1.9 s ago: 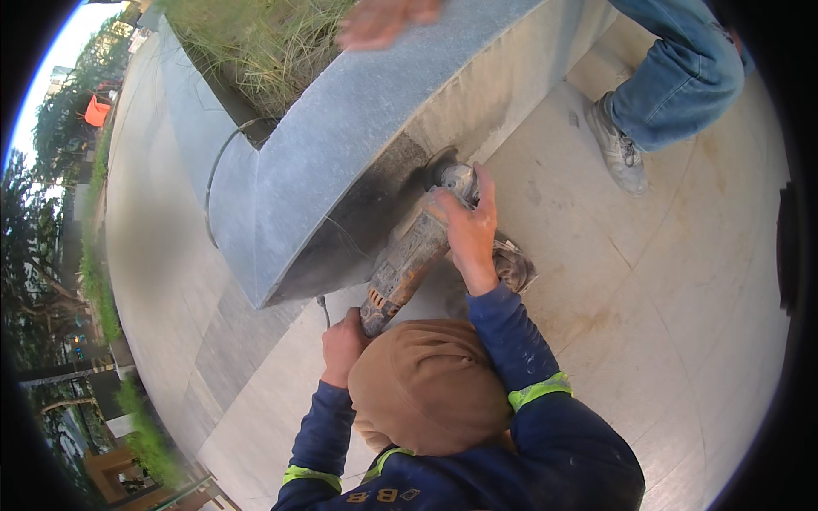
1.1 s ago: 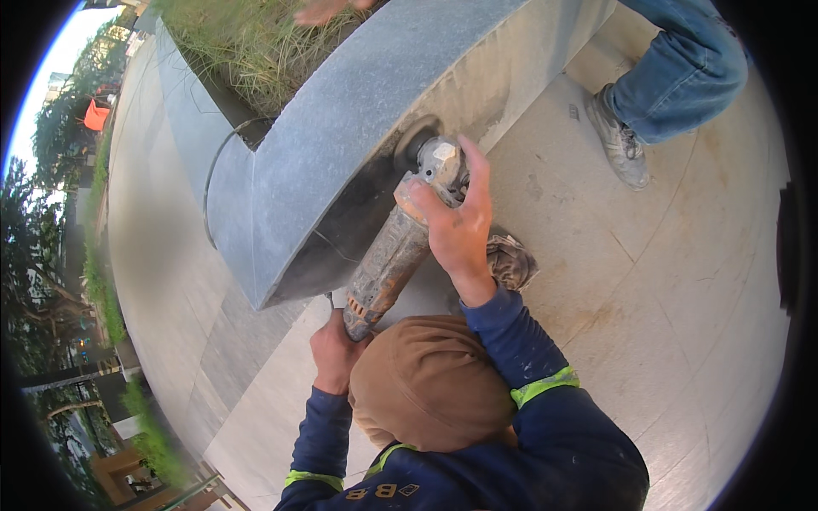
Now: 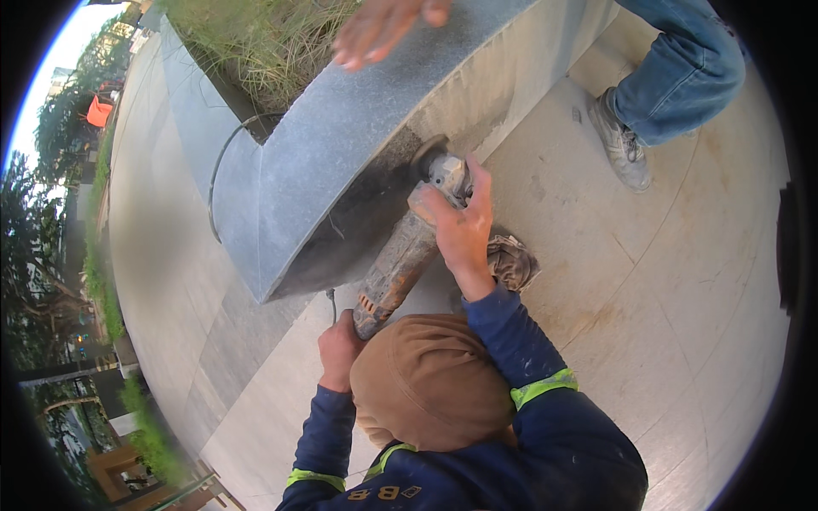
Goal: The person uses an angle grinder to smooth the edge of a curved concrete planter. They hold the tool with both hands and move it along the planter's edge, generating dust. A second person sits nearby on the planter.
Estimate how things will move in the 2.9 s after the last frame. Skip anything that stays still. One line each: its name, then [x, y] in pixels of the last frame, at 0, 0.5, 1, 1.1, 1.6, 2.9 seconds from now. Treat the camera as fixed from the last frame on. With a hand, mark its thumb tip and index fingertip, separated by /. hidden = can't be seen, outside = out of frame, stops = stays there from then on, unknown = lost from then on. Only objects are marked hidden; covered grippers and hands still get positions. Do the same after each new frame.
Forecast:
right hand: [427, 190]/[468, 157] [424, 191]/[463, 159] [418, 187]/[461, 151] [422, 191]/[463, 161] [423, 192]/[462, 166] [410, 185]/[456, 143]

